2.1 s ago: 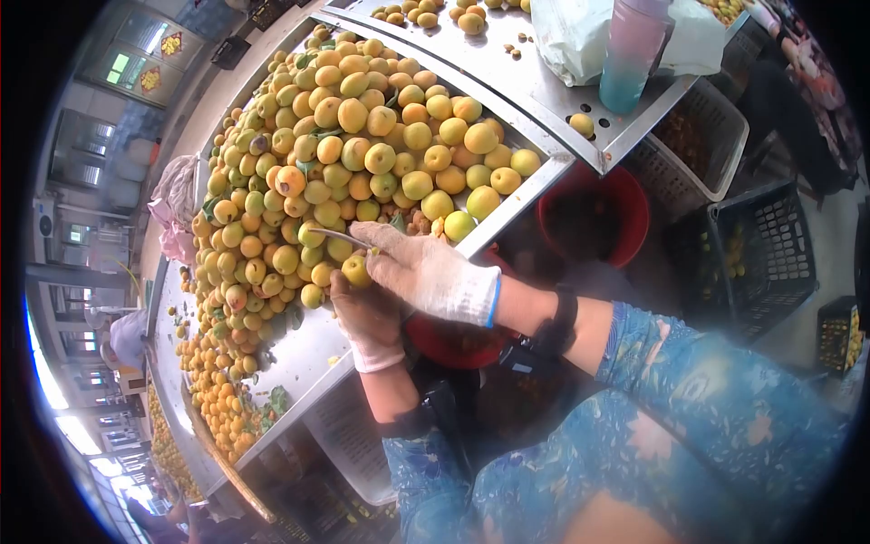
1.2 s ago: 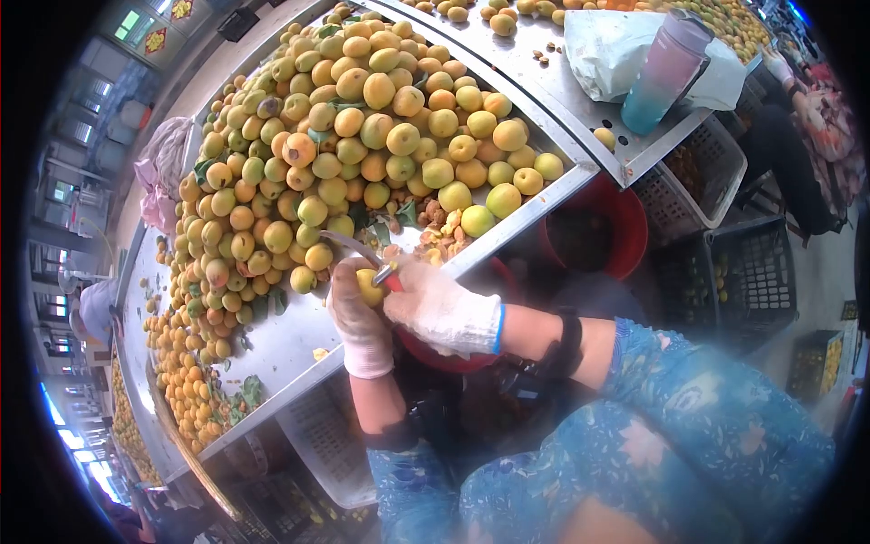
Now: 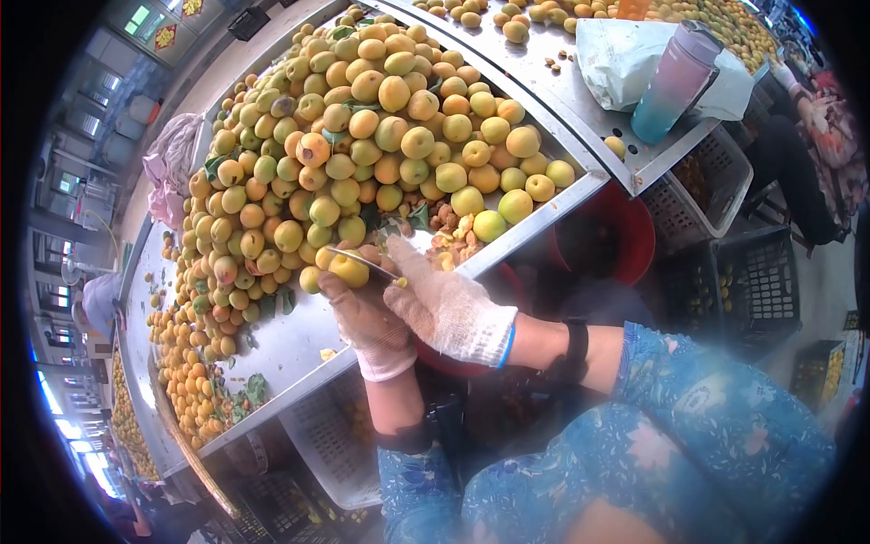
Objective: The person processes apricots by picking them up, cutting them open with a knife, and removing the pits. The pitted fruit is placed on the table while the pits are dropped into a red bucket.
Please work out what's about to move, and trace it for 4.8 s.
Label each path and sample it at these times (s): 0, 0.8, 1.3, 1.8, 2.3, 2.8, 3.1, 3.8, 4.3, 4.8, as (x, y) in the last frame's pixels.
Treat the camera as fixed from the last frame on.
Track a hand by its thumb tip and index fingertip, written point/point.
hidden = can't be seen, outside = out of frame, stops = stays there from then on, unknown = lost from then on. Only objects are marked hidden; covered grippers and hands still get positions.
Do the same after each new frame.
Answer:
red-handled curved knife: (394, 277) (388, 289) (391, 288) (399, 281) (426, 284) (438, 281) (454, 211) (511, 195) (501, 189) (515, 169)
yellow apricot: (349, 268) (353, 274) (355, 272) (379, 271) (408, 278) (380, 275) (385, 282) (454, 304) (454, 315) hidden
left hand: (314, 277)/(351, 245) (319, 275)/(348, 250) (326, 279)/(352, 256) (379, 261)/(381, 259) (419, 275)/(406, 260) (356, 268)/(382, 245) (333, 262)/(393, 260) (416, 247)/(439, 249) (458, 286)/(442, 256) (343, 253)/(357, 239)
right hand: (394, 297)/(399, 239) (391, 301)/(401, 249) (391, 301)/(402, 243) (410, 293)/(408, 244) (414, 295)/(404, 285) (403, 284)/(415, 288) (414, 228)/(412, 222) (460, 190)/(450, 201) (495, 136)/(475, 177) (501, 135)/(490, 161)

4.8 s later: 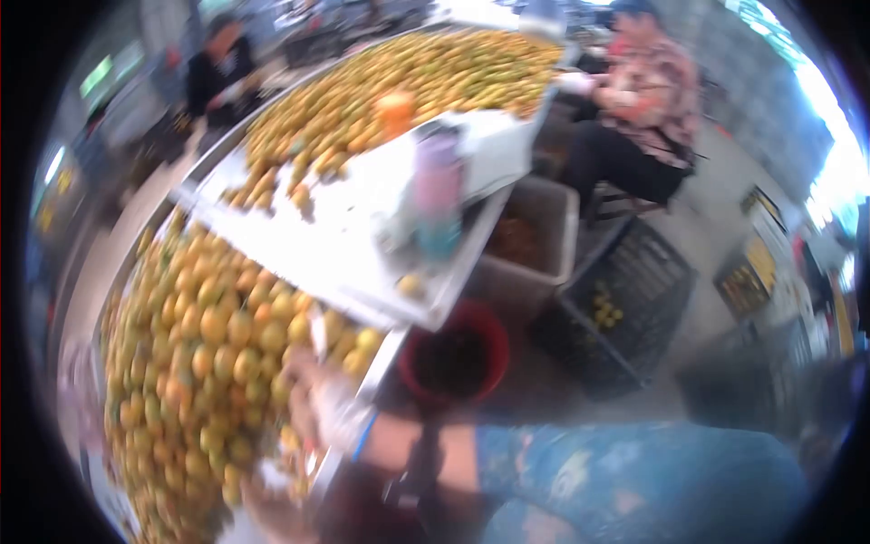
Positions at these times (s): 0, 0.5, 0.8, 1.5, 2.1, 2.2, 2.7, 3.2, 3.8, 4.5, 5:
red-handled curved knife: (315, 374) (313, 376) (311, 379) (320, 378) (304, 407) (302, 432) (273, 443) (267, 461) (285, 473) (282, 487) (287, 494)
yellow-orange apricot: (235, 474) (235, 474) (235, 474) (235, 474) (237, 469) (242, 472) (248, 472) (260, 478) (279, 487) (250, 486) (256, 488)
left hand: (237, 476)/(243, 460) (272, 475)/(254, 462) (262, 457)/(258, 458) (253, 542)/outside (245, 469)/(220, 465) (252, 473)/(228, 472) (242, 485)/(235, 456) (237, 483)/(247, 456) (252, 483)/(266, 473) (219, 496)/(243, 464) (227, 501)/(246, 468)
right hand: (291, 352)/(294, 376) (285, 354)/(294, 366) (284, 345)/(292, 355) (293, 339)/(302, 352) (287, 399)/(292, 377) (283, 421)/(283, 399) (279, 459)/(260, 421) (277, 476)/(253, 429) (296, 486)/(283, 458) (284, 499)/(275, 454) (286, 506)/(285, 477)

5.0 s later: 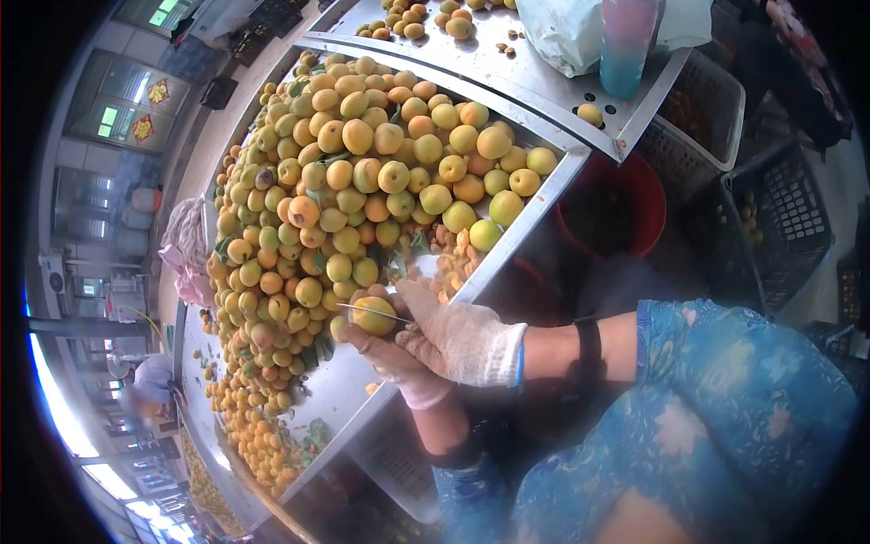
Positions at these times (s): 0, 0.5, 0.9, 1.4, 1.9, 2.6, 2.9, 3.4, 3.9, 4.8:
red-handled curved knife: (409, 322) (402, 318) (408, 316) (433, 305) (436, 297) (436, 281) (477, 195) (440, 254) (465, 204) (460, 207)
yellow-orange apricot: (374, 314) (374, 310) (378, 310) (416, 302) (421, 301) (397, 327) (429, 319) (440, 322) (449, 324) (453, 326)
left hand: (334, 327)/(368, 289) (346, 316)/(370, 278) (345, 313)/(368, 284) (427, 290)/(410, 283) (431, 300)/(407, 281) (341, 316)/(383, 292) (373, 299)/(425, 288) (406, 291)/(421, 278) (407, 296)/(430, 293) (393, 291)/(433, 294)
right hand: (405, 337)/(412, 302) (410, 324)/(407, 269) (419, 322)/(418, 270) (435, 309)/(430, 290) (434, 318)/(431, 314) (422, 303)/(427, 297) (443, 166)/(425, 201) (406, 278)/(406, 276) (445, 159)/(436, 203) (431, 177)/(425, 217)

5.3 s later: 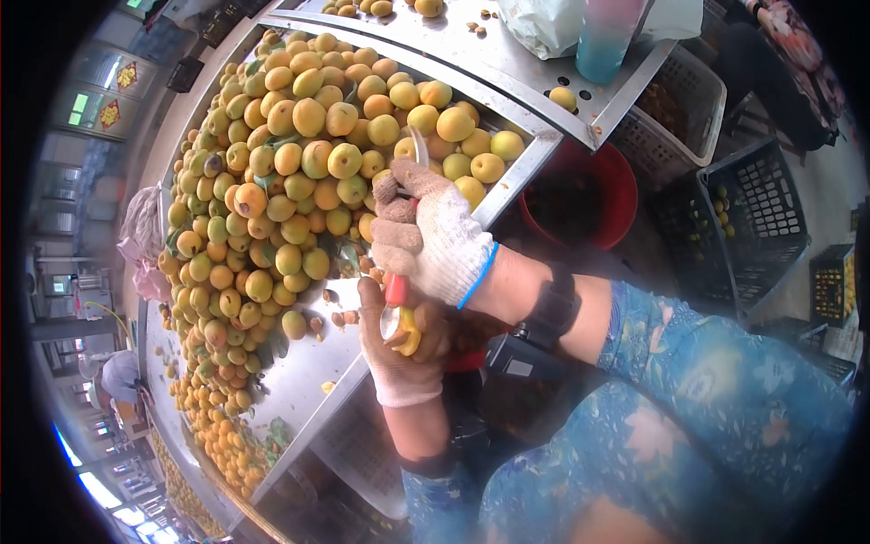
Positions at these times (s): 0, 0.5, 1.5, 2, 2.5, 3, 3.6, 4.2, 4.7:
red-handled curved knife: (408, 231) (362, 243) (423, 153) (417, 191) (401, 164) (358, 208) (342, 262) (344, 282) (361, 296)
yellow-orange apricot: (404, 330) (348, 302) (364, 233) (312, 472) hidden hidden hidden hidden hidden
green-yellow apricot: (315, 262) (315, 262) (315, 262) (315, 262) (319, 260) (319, 278) (331, 291) (336, 306) (343, 320)
left hand: (365, 286)/(400, 295) (346, 282)/(345, 262) (372, 235)/(347, 222) (299, 451)/(272, 447) (337, 280)/(305, 246) (345, 291)/(308, 258) (298, 299)/(319, 262) (296, 315)/(328, 281) (290, 313)/(337, 293)
right hand: (397, 158)/(396, 188) (343, 278)/(347, 267) (390, 139)/(389, 160) (396, 153)/(393, 159) (386, 152)/(370, 152) (357, 226)/(341, 188) (359, 284)/(339, 223) (364, 302)/(348, 245) (365, 315)/(359, 296)

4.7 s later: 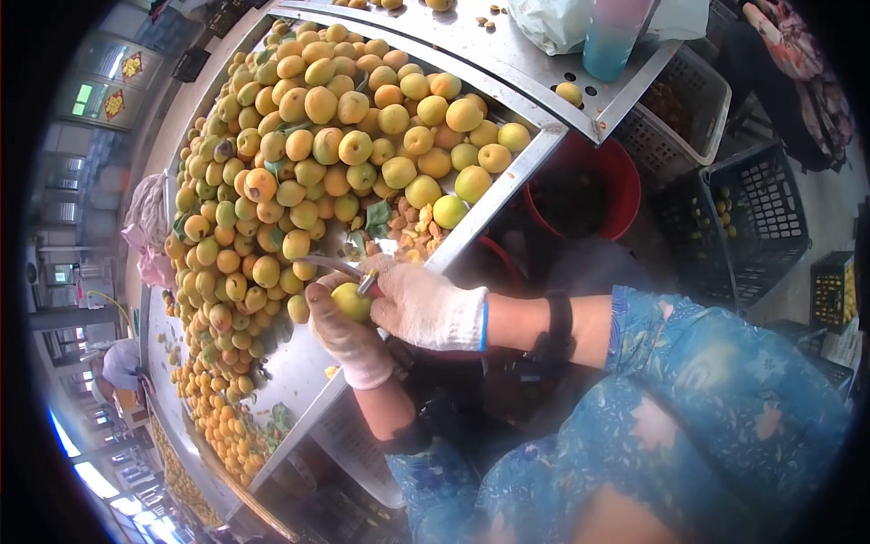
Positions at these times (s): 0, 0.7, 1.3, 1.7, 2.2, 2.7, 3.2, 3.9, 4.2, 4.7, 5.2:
red-handled curved knife: (368, 279) (364, 290) (359, 301) (363, 300) (357, 304) hidden hidden hidden hidden (398, 257) (394, 288)
green-yellow apricot: (351, 302) (301, 309) (305, 318) (311, 306) (319, 318) (358, 293) hidden hidden hidden (353, 280) (341, 307)
left hand: (299, 293)/(345, 276) (280, 317)/(305, 268) (288, 312)/(320, 280) (301, 309)/(307, 277) (311, 304)/(321, 276) (371, 278)/(359, 269) (361, 282)/(366, 280) (361, 291)/(364, 289) (361, 292)/(364, 291) (348, 306)/(338, 276) (311, 290)/(344, 272)
right hand: (372, 298)/(366, 279) (362, 310)/(359, 248) (360, 316)/(359, 254) (365, 311)/(358, 251) (374, 322)/(355, 256) (380, 301)/(392, 279) (374, 299)/(372, 295) (370, 312)/(354, 300) (376, 317)/(346, 309) (399, 311)/(389, 298) (370, 309)/(379, 303)

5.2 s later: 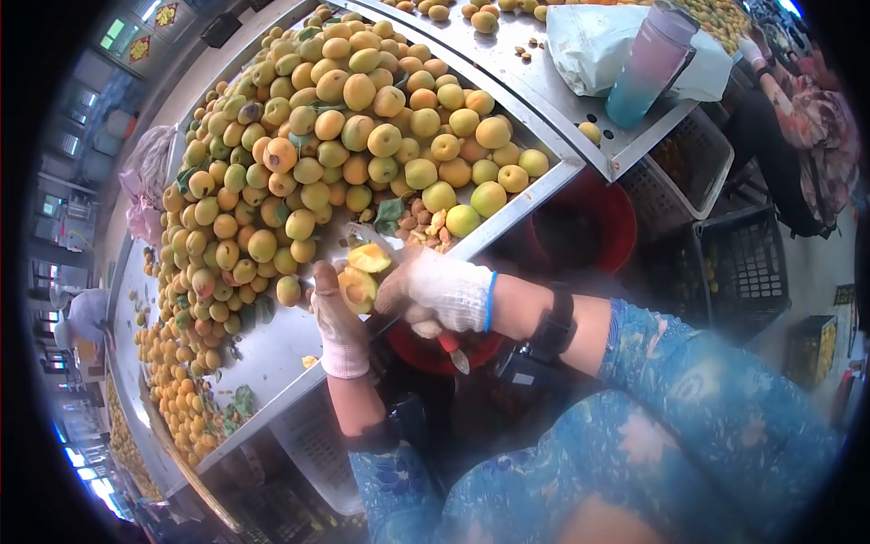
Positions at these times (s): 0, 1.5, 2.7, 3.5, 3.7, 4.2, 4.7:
red-handled curved knife: (405, 279) (407, 210) (449, 165) (474, 175) (490, 160) (491, 149) (497, 151)
green-yellow apricot: (360, 282) (334, 285) (419, 289) (359, 275) (330, 277) (388, 248) (383, 244)
left hand: (317, 267)/(349, 259) (294, 269)/(331, 257) (424, 279)/(409, 261) (362, 265)/(357, 249) (354, 254)/(341, 255) (398, 253)/(375, 231) (384, 242)/(369, 232)
right hand: (377, 295)/(387, 291) (367, 208)/(370, 184) (426, 128)/(411, 165) (479, 111)/(471, 132) (492, 98)/(486, 118) (479, 96)/(475, 120) (478, 106)/(478, 125)

